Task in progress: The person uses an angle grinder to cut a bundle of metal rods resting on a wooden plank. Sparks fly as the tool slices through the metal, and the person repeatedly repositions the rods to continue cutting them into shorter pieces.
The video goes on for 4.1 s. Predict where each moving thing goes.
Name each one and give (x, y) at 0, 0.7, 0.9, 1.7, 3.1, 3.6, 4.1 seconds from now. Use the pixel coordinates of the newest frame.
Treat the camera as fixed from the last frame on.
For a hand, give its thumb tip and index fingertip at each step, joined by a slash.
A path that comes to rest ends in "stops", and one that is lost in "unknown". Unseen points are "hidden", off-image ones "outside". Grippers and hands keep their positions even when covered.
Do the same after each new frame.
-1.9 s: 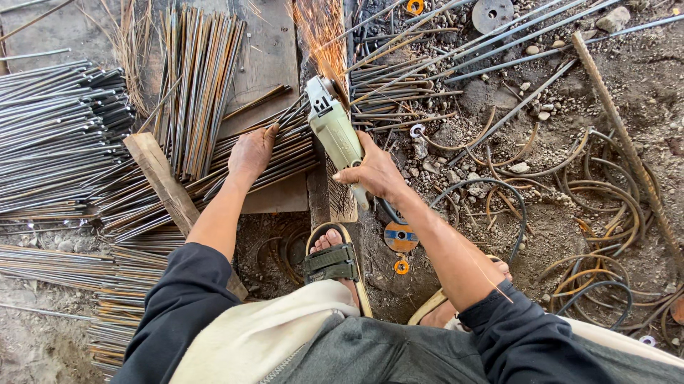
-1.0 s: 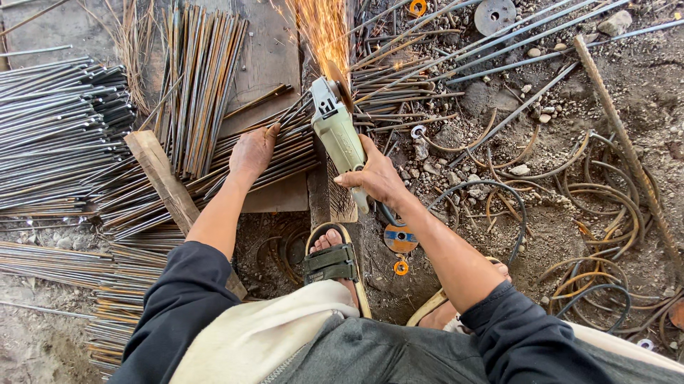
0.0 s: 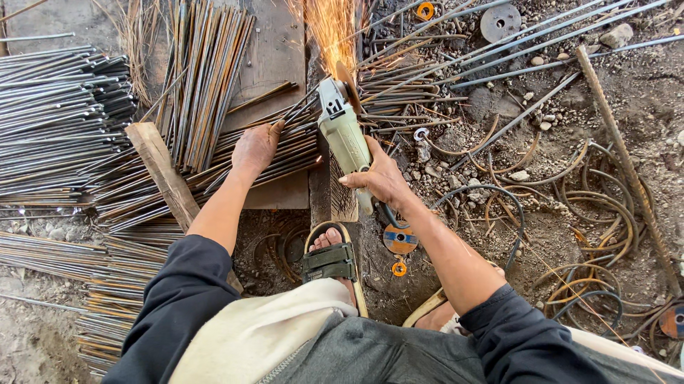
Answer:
pale green angle grinder: (343, 133) (342, 132) (344, 134) (347, 138) (373, 108) (442, 87) (463, 92)
left hand: (283, 124)/(274, 147) (283, 125)/(276, 146) (282, 124)/(276, 147) (280, 129)/(275, 149) (198, 76)/(191, 84) (314, 75)/(309, 84) (418, 171)/(407, 157)
right hand: (335, 186)/(357, 142) (335, 184)/(358, 140) (335, 186)/(358, 142) (340, 191)/(362, 147) (359, 149)/(382, 120) (405, 123)/(441, 104) (432, 118)/(459, 110)

